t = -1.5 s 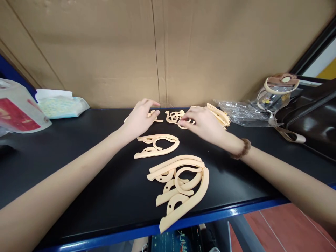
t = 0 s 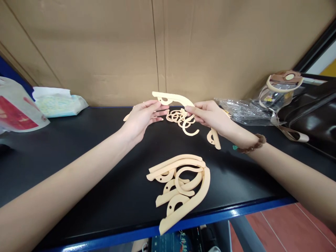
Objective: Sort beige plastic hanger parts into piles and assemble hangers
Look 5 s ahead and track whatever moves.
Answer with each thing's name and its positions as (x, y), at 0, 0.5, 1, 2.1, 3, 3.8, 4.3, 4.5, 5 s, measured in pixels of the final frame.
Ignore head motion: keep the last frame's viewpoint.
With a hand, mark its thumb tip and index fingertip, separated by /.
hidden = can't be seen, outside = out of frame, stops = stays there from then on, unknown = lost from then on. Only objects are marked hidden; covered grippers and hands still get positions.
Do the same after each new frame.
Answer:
beige folding hanger: (189, 112) (196, 122) (198, 134) (227, 131) (202, 104) (169, 116) (159, 128) (159, 128) (137, 134)
left hand: (164, 103)/(167, 105) (168, 116)/(170, 118) (180, 120)/(178, 129) (159, 113)/(154, 114) (183, 107)/(181, 99) (172, 112)/(168, 120) (178, 129)/(154, 128) (175, 131)/(154, 128) (172, 112)/(152, 117)
right hand: (184, 106)/(191, 118) (186, 113)/(185, 111) (193, 120)/(185, 120) (197, 110)/(205, 116) unknown

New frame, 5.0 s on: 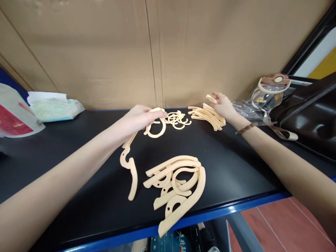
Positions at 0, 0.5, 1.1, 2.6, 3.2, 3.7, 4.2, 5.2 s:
beige folding hanger: (134, 137) (123, 94) (169, 124) (187, 130) (207, 114) (189, 99) (174, 105) (172, 124)
left hand: (168, 115)/(149, 120) (75, 58)/(100, 75) (153, 100)/(153, 97) (179, 125)/(173, 129) (180, 104)/(173, 112) (175, 112)/(176, 121) (164, 118)/(168, 118) (168, 129)/(166, 134)
right hand: (211, 103)/(208, 96) (178, 115)/(174, 113) (178, 120)/(175, 107) (185, 120)/(183, 122) (195, 99)/(191, 104) (193, 94)/(201, 91) (193, 102)/(190, 100) (177, 124)/(185, 128)

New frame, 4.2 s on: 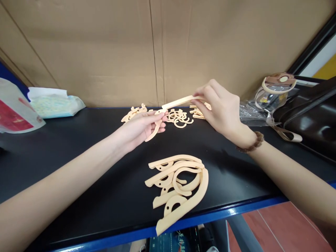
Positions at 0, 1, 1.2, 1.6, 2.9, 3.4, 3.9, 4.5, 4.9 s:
beige folding hanger: (176, 104) (173, 123) (173, 123) (180, 129) hidden hidden hidden hidden hidden
beige folding hanger: (185, 190) (185, 190) (185, 190) (185, 190) (185, 190) (181, 187) (186, 155) (194, 135) (204, 150)
beige hanger end piece: hidden hidden hidden (159, 125) (148, 118) hidden hidden hidden hidden
left hand: (165, 116)/(169, 116) (169, 128)/(167, 133) (170, 128)/(166, 133) (164, 130)/(157, 134) (156, 117)/(158, 118) (166, 120)/(165, 122) (173, 118)/(173, 137) (167, 117)/(170, 126) (172, 127)/(172, 137)
right hand: (195, 101)/(193, 99) (178, 123)/(186, 127) (178, 123)/(186, 129) (181, 125)/(193, 134) (170, 167)/(173, 163) (173, 184)/(172, 170) (166, 127)/(176, 136) (175, 119)/(183, 121) (179, 127)/(178, 133)

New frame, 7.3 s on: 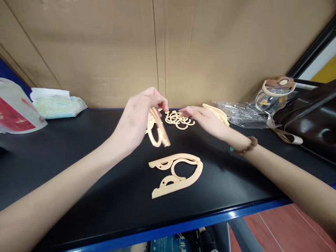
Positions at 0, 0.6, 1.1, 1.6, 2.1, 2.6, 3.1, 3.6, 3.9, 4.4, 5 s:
beige folding hanger: (159, 127) (190, 99) (209, 140) (217, 117) (210, 105) (190, 107) (182, 121) (176, 114) (178, 122) (176, 124) (213, 100)
beige hanger hook: hidden hidden hidden (175, 102) (169, 108) hidden hidden hidden hidden hidden hidden
left hand: (159, 100)/(157, 114) (166, 108)/(169, 117) (174, 123)/(175, 134) (174, 105)/(170, 111) (175, 104)/(169, 112) (176, 101)/(184, 122) (176, 114)/(181, 121) (171, 114)/(174, 121) (174, 121)/(177, 126) (176, 127)/(173, 133) (144, 112)/(143, 108)
right hand: (187, 107)/(181, 118) (195, 100)/(193, 105) (182, 119)/(188, 130) (197, 112)/(201, 121) (206, 89)/(203, 90) (195, 109)/(202, 108) (186, 117)/(181, 111) (185, 112)/(181, 115) (188, 117)/(188, 120) (182, 124)/(185, 129) (216, 102)/(212, 97)

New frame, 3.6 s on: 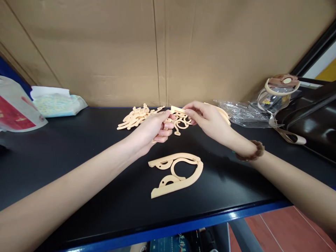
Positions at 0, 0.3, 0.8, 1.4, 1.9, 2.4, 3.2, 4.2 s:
beige folding hanger: (176, 112) (178, 120) (176, 123) (214, 98) hidden hidden hidden hidden
beige folding hanger: (181, 172) (181, 172) (181, 172) (181, 172) (181, 172) (183, 169) (193, 151) (232, 145)
left hand: (172, 112)/(174, 120) (174, 120)/(177, 125) (176, 126)/(173, 131) (144, 111)/(143, 107) (151, 119)/(154, 110) (158, 111)/(159, 105) (172, 124)/(170, 132) (148, 100)/(147, 107)
right hand: (185, 110)/(182, 114) (188, 116)/(188, 119) (182, 123)/(186, 128) (218, 101)/(213, 96) (194, 110)/(191, 110) (172, 154)/(174, 149) (181, 123)/(179, 117) (186, 118)/(190, 129)

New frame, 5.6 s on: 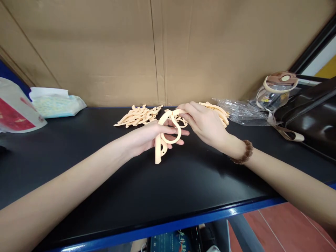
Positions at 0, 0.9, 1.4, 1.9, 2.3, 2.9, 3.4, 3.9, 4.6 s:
beige folding hanger: (168, 128) (167, 118) (160, 133) (163, 135) (177, 116) (188, 115) (203, 121) (230, 127) (240, 130)
beige hanger hook: hidden hidden hidden hidden hidden hidden hidden (183, 108) (174, 116)
left hand: (182, 131)/(182, 129) (176, 123)/(173, 131) (176, 109)/(173, 129) (180, 116)/(167, 127) (176, 111)/(169, 125) (174, 115)/(171, 126) (176, 118)/(177, 128) (189, 106)/(185, 115) (192, 118)/(182, 125)
right hand: (182, 113)/(179, 113) (187, 111)/(187, 121) (212, 108)/(208, 106) (204, 103)/(204, 106) (175, 119)/(180, 132) (182, 110)/(181, 113) (183, 114)/(184, 120) (197, 103)/(200, 112) (194, 119)/(196, 127)

